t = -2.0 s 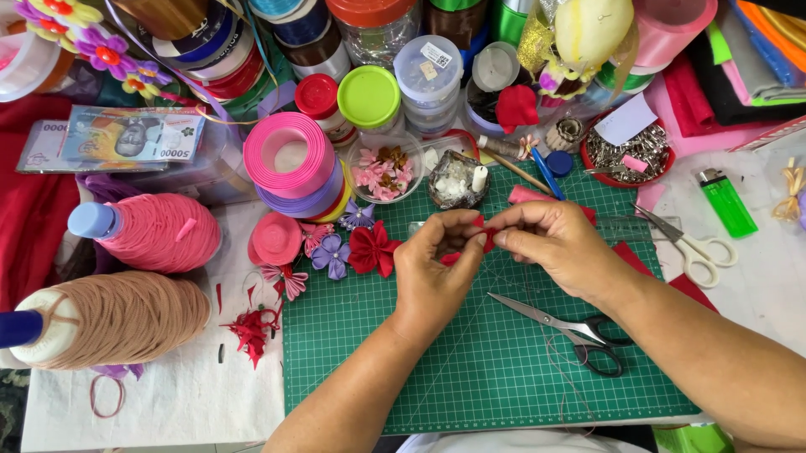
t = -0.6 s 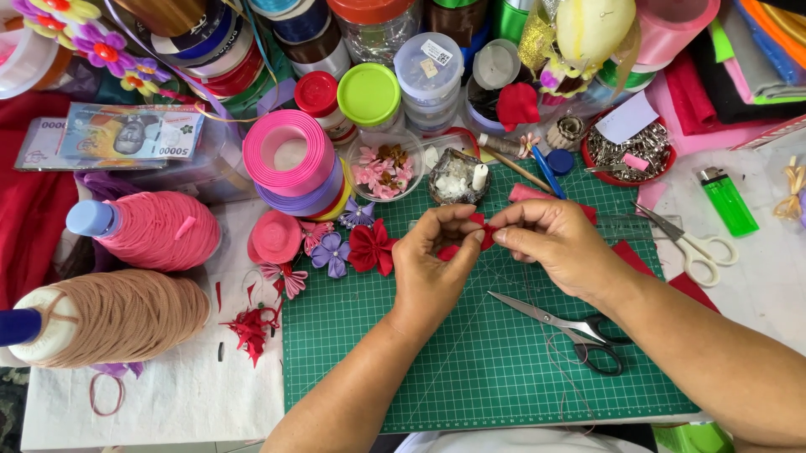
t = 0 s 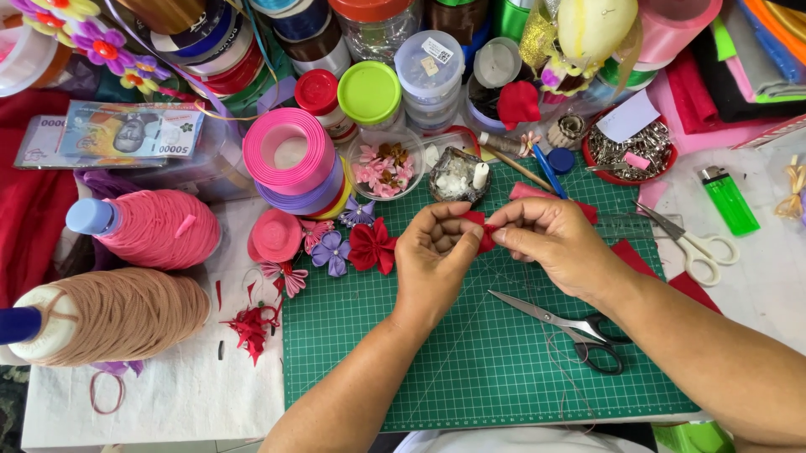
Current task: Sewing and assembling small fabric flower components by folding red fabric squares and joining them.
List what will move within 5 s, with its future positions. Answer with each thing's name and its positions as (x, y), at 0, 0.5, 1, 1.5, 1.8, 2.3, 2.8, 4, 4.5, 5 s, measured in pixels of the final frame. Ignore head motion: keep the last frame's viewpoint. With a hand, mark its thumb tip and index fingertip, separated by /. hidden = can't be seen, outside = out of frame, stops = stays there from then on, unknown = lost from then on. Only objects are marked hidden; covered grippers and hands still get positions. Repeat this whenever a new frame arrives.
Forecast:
red fabric petal piece: hidden hidden hidden hidden (470, 221) (462, 232) (461, 240) (478, 216) stops
left hand: (476, 231)/(467, 206) (475, 232)/(468, 204) (482, 237)/(471, 204) (479, 235)/(468, 200) (484, 239)/(465, 197) (465, 232)/(438, 217) (455, 218)/(451, 215) (456, 211)/(472, 213) (467, 215)/(474, 221) (467, 212)/(477, 221)
right hand: (494, 236)/(486, 225) (494, 241)/(487, 232) (493, 239)/(488, 230) (497, 236)/(487, 224) (496, 235)/(484, 227) (506, 223)/(494, 215) (506, 224)/(494, 216) (501, 223)/(491, 213) (498, 227)/(488, 219) (495, 228)/(485, 221)

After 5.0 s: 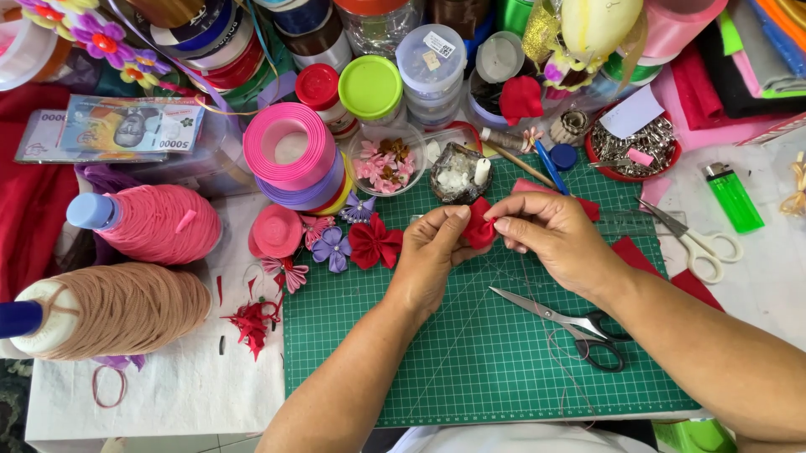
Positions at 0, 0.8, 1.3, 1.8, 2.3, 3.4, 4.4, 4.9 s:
left hand: (468, 208)/(478, 217) (466, 209)/(477, 211) (478, 222)/(478, 208) (468, 215)/(477, 207) (463, 211)/(476, 205) (450, 205)/(460, 203) stops

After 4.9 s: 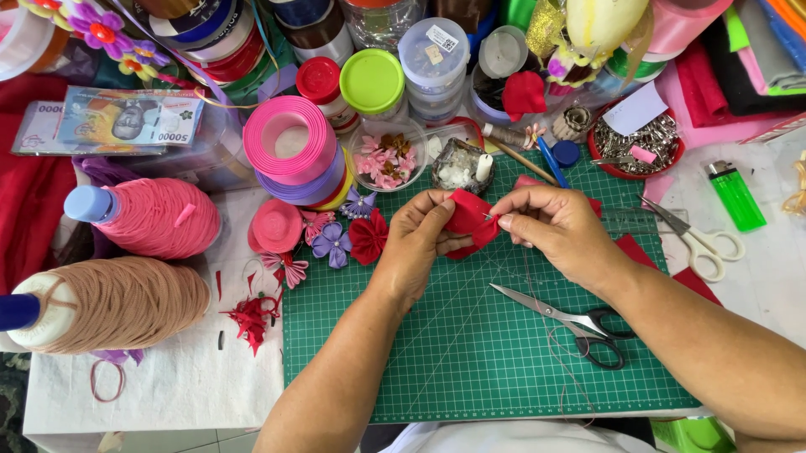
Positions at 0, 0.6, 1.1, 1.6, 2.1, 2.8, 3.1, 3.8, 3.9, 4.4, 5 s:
left hand: (450, 201)/(461, 202) (448, 202)/(459, 202) (446, 200)/(459, 202) (447, 199)/(458, 200) (449, 201)/(458, 202) (479, 216)/(465, 197) (477, 218)/(461, 196) (480, 221)/(467, 201) (481, 220)/(467, 200) (474, 214)/(466, 202) (483, 217)/(469, 206)

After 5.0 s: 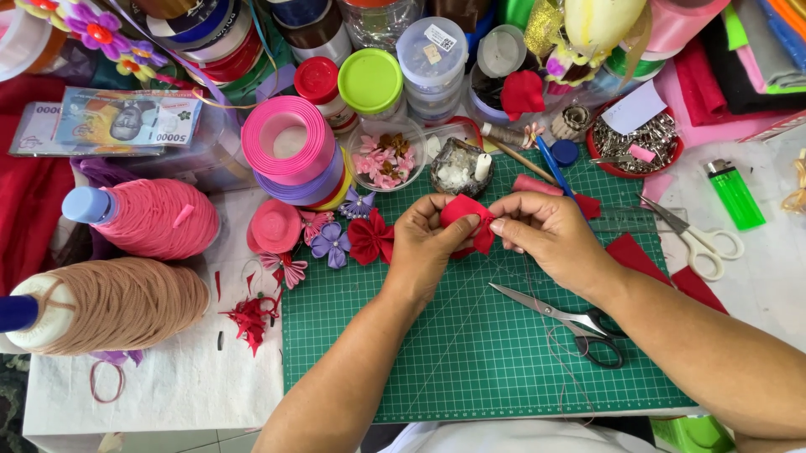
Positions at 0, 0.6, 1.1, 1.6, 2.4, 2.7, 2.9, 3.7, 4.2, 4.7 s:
red fabric petal piece: (463, 211) (468, 214) (469, 213) (470, 213) (468, 213) (467, 212) (467, 211) (470, 224) (476, 227) (476, 227)

